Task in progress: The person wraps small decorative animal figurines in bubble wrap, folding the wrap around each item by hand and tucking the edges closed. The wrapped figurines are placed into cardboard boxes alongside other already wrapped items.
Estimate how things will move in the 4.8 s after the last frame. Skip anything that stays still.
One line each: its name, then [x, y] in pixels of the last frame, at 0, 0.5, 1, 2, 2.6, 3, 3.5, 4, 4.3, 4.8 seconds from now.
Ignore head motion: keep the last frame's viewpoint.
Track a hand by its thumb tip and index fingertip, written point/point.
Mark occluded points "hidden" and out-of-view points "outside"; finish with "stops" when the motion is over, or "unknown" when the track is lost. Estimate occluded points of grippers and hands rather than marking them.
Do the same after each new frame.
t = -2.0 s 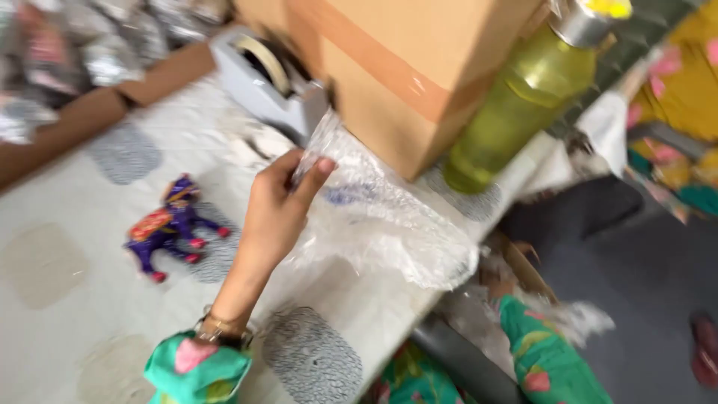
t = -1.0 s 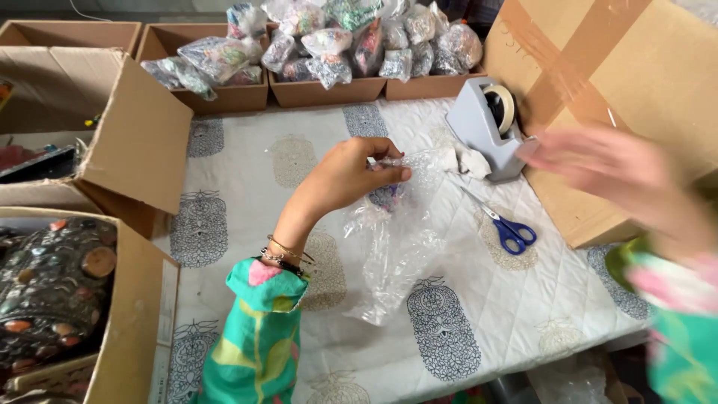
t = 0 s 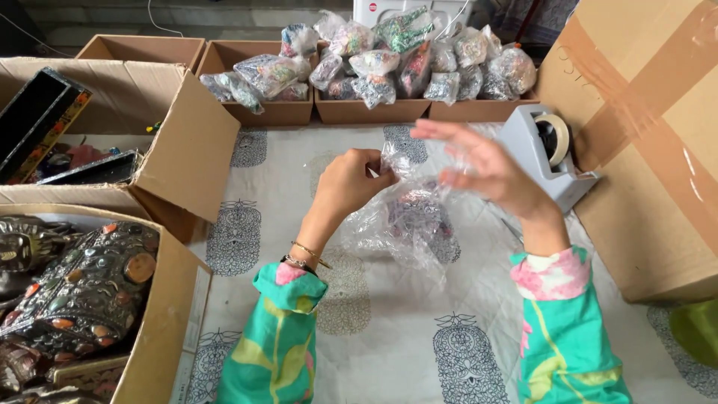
clear bubble wrap sheet: [402, 219] [427, 203] [445, 199] [460, 208] [463, 197] [485, 191] [463, 222] [415, 223] [423, 223] [407, 212]
left hand: [394, 176]/[383, 175] [419, 179]/[410, 163] [445, 195]/[418, 173] [333, 224]/[344, 216] [302, 214]/[321, 199] [420, 186]/[407, 129] [414, 214]/[413, 201] [407, 223]/[406, 190] [395, 204]/[388, 168] [370, 156]/[372, 156]
right hand: [432, 187]/[421, 130] [453, 139]/[447, 135] [454, 128]/[459, 130] [556, 114]/[555, 117] [589, 121]/[591, 125] [554, 123]/[548, 114] [571, 138]/[569, 134] [416, 203]/[415, 162] [444, 181]/[443, 178] [454, 176]/[448, 166]

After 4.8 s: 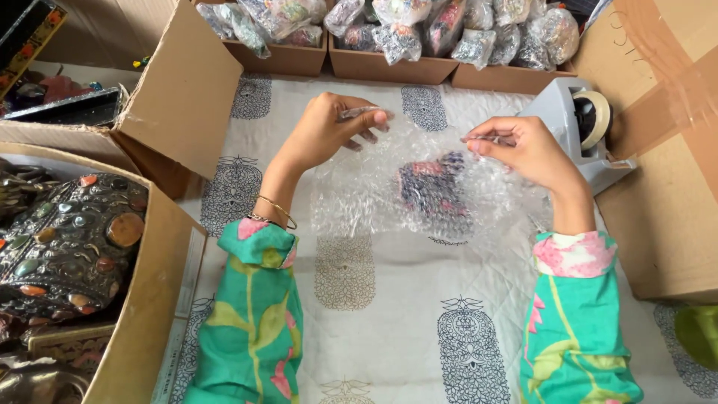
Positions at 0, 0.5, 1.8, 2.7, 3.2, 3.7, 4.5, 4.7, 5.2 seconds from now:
clear bubble wrap sheet: [417, 185] [429, 193] [450, 189] [450, 189] [461, 195] [467, 193] [449, 187] [439, 191] [459, 194]
small scrap of clear tape: hidden hidden hidden hidden [411, 143] [423, 141] [699, 77] hidden hidden
left hand: [386, 119]/[386, 120] [406, 136]/[404, 112] [413, 116]/[405, 118] [403, 108]/[395, 111] [410, 118]/[402, 118] [421, 128]/[414, 122] [405, 89]/[392, 92] [408, 93]/[398, 94] [411, 91]/[396, 98]
right hand: [472, 151]/[466, 139] [434, 154]/[435, 147] [420, 144]/[423, 139] [412, 149]/[426, 142] [422, 142]/[419, 139] [436, 129]/[430, 135] outside outside outside

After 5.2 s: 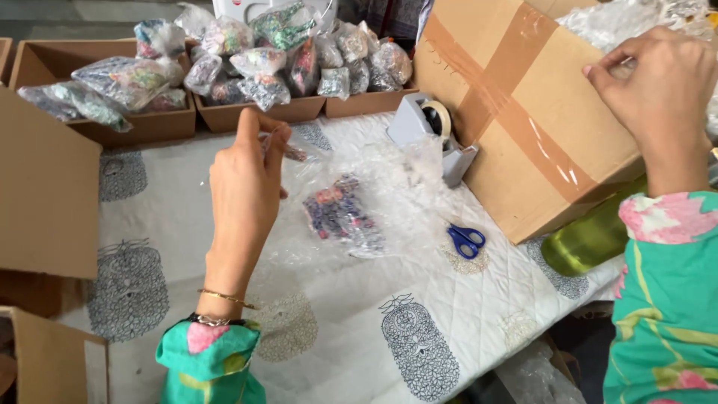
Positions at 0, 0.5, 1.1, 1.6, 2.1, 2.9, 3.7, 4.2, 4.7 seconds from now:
clear bubble wrap sheet: [353, 202] [346, 225] [323, 213] [310, 206] [324, 202] [332, 205] [337, 200] [321, 202] [327, 195]
left hand: [284, 127]/[272, 136] [296, 140]/[287, 145] [255, 136]/[246, 141] [247, 148]/[254, 161] [313, 176]/[305, 166] [291, 164]/[282, 165] [279, 157]/[270, 161] [264, 140]/[258, 145] [264, 149]/[256, 157]
right hand: [605, 77]/[613, 73] [328, 161]/[332, 127] [319, 159]/[312, 160] [316, 152]/[312, 156] [310, 150]/[314, 157] [305, 167]/[295, 161] [303, 165]/[292, 160] stops

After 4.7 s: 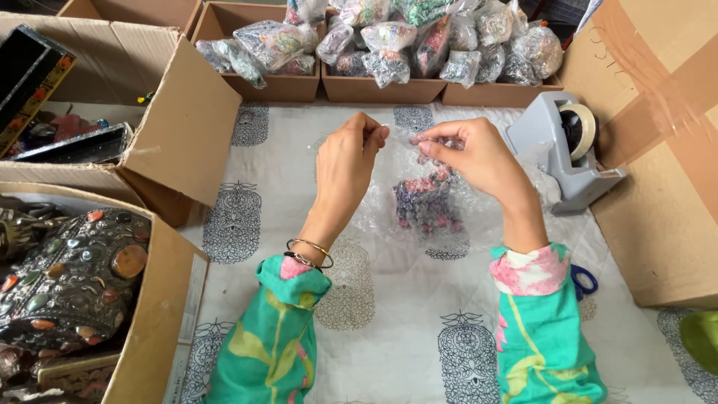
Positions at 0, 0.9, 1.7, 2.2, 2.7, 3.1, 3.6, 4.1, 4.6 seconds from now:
clear bubble wrap sheet: [438, 191] [443, 194] [442, 179] [444, 181] [426, 193] [399, 175] [389, 192] [407, 209] [400, 209]
left hand: [387, 130]/[378, 136] [392, 136]/[382, 138] [188, 71]/[201, 69] [105, 99]/[97, 103] [417, 162]/[395, 98] [352, 123]/[358, 129] [339, 161]/[313, 111] [404, 177]/[397, 168] [414, 177]/[397, 176]
right hand: [422, 150]/[414, 141] [421, 135]/[421, 139] [464, 120]/[463, 120] [457, 119]/[457, 118] [439, 130]/[441, 126] [441, 141]/[439, 143] [433, 155]/[432, 149] [420, 167]/[418, 164] [425, 160]/[426, 165]

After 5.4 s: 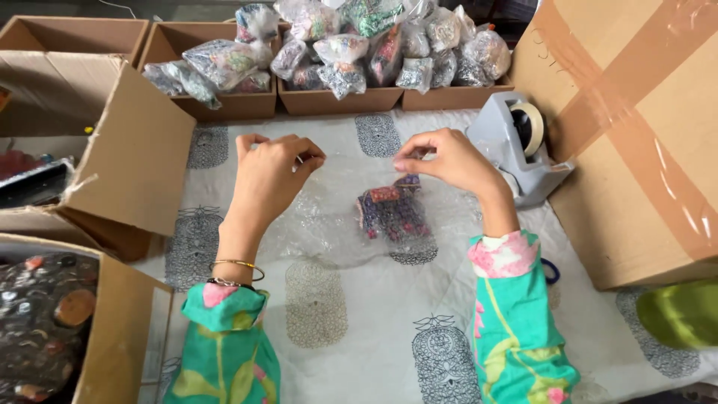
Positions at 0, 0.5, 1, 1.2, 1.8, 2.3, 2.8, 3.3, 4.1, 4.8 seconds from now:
clear bubble wrap sheet: [361, 204] [356, 186] [349, 184] [345, 180] [366, 182] [346, 204] [348, 201] [344, 206] [344, 199] [348, 200]
left hand: [320, 161]/[318, 161] [283, 149]/[278, 149] [259, 150]/[245, 141] [233, 138]/[222, 129] [234, 158]/[230, 154] [379, 160]/[369, 128] [357, 138]/[359, 133] [354, 135]/[369, 140] [348, 130]/[354, 135] [340, 126]/[345, 135]
right hand: [401, 167]/[401, 161] [435, 144]/[446, 144] [460, 144]/[467, 145] [478, 148]/[474, 134] [507, 115]/[505, 109] [392, 166]/[382, 125] [391, 140]/[401, 109] [380, 146]/[389, 120] [377, 156]/[380, 129] [380, 156]/[384, 124]

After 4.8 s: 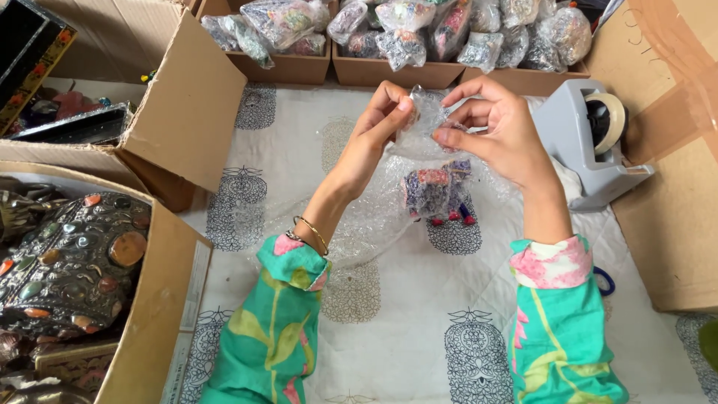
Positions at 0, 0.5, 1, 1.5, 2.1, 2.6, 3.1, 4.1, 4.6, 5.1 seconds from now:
clear bubble wrap sheet: [398, 180] [410, 183] [414, 176] [407, 183] [402, 192] [396, 192] [400, 192] [391, 204] [366, 177] [381, 181]
small scrap of clear tape: hidden hidden hidden hidden hidden [445, 134] [434, 135] [442, 148] [531, 98] [589, 63]
left hand: [402, 101]/[404, 111] [363, 89]/[369, 82] [423, 123]/[424, 113] [432, 135]/[429, 120] [422, 134]/[421, 125] [428, 142]/[425, 142] [428, 137]/[424, 129] [415, 132]/[410, 134] [368, 83]/[368, 88] [390, 104]/[382, 103]
right hand: [439, 137]/[448, 103] [512, 107]/[529, 73] [469, 125]/[478, 92] [451, 109]/[455, 97] [443, 133]/[442, 122] [458, 139]/[463, 123] [439, 139]/[437, 116] [466, 156]/[464, 137] [530, 113]/[536, 95] [578, 65]/[590, 48]

